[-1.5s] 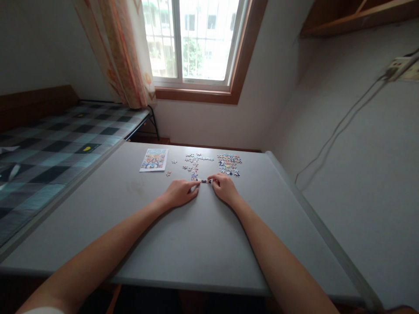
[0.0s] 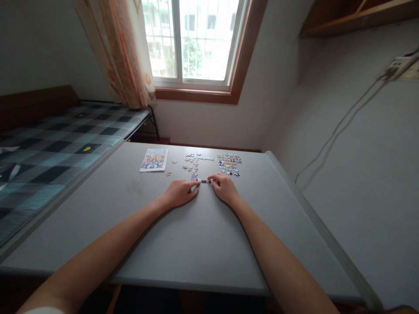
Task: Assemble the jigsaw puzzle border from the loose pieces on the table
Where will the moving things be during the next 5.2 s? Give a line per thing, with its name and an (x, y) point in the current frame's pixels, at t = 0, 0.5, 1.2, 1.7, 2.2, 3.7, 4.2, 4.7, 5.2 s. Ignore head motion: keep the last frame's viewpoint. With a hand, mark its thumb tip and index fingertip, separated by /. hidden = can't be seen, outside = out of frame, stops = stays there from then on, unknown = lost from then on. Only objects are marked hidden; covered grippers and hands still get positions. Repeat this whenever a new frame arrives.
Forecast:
small jigsaw puzzle piece: (187, 155) (187, 155) (185, 157) (184, 157) (183, 157) (204, 176) (210, 174) (207, 177) (205, 178)
left hand: (197, 189)/(200, 184) (196, 186)/(200, 181) (189, 158)/(190, 158) (183, 158)/(182, 158) (182, 157)/(181, 157) (204, 180)/(204, 178) (202, 180)/(202, 180) stops
right hand: (214, 181)/(207, 180) (214, 181)/(207, 181) (214, 181)/(207, 180) (214, 181)/(206, 177) (214, 181)/(206, 177) (206, 180)/(204, 176) (211, 175)/(211, 172) (208, 177)/(207, 174) (206, 178)/(206, 177)

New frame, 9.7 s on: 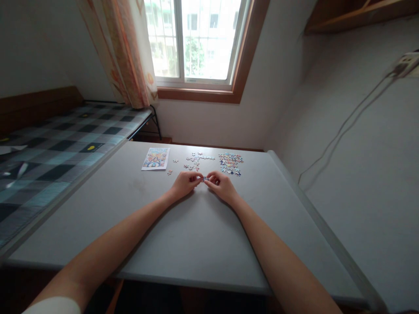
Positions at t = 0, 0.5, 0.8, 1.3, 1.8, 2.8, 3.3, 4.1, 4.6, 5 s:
small jigsaw puzzle piece: (205, 178) (205, 178) (204, 178) (205, 178) (205, 177) (205, 179) (206, 179) (213, 176) (212, 180) (212, 180)
left hand: (202, 180)/(203, 180) (201, 180)/(204, 179) (201, 180)/(204, 180) (201, 180)/(204, 179) (202, 180)/(203, 180) (202, 180)/(203, 180) (202, 179)/(202, 180) (201, 180)/(204, 180) (207, 189)/(212, 184) (207, 189)/(211, 183)
right hand: (205, 181)/(207, 179) (204, 182)/(207, 182) (204, 183)/(207, 182) (204, 183)/(208, 182) (205, 182)/(207, 180) (205, 181)/(206, 180) (205, 180)/(205, 177) (214, 176)/(213, 175) (214, 181)/(213, 179) (214, 181)/(213, 180)

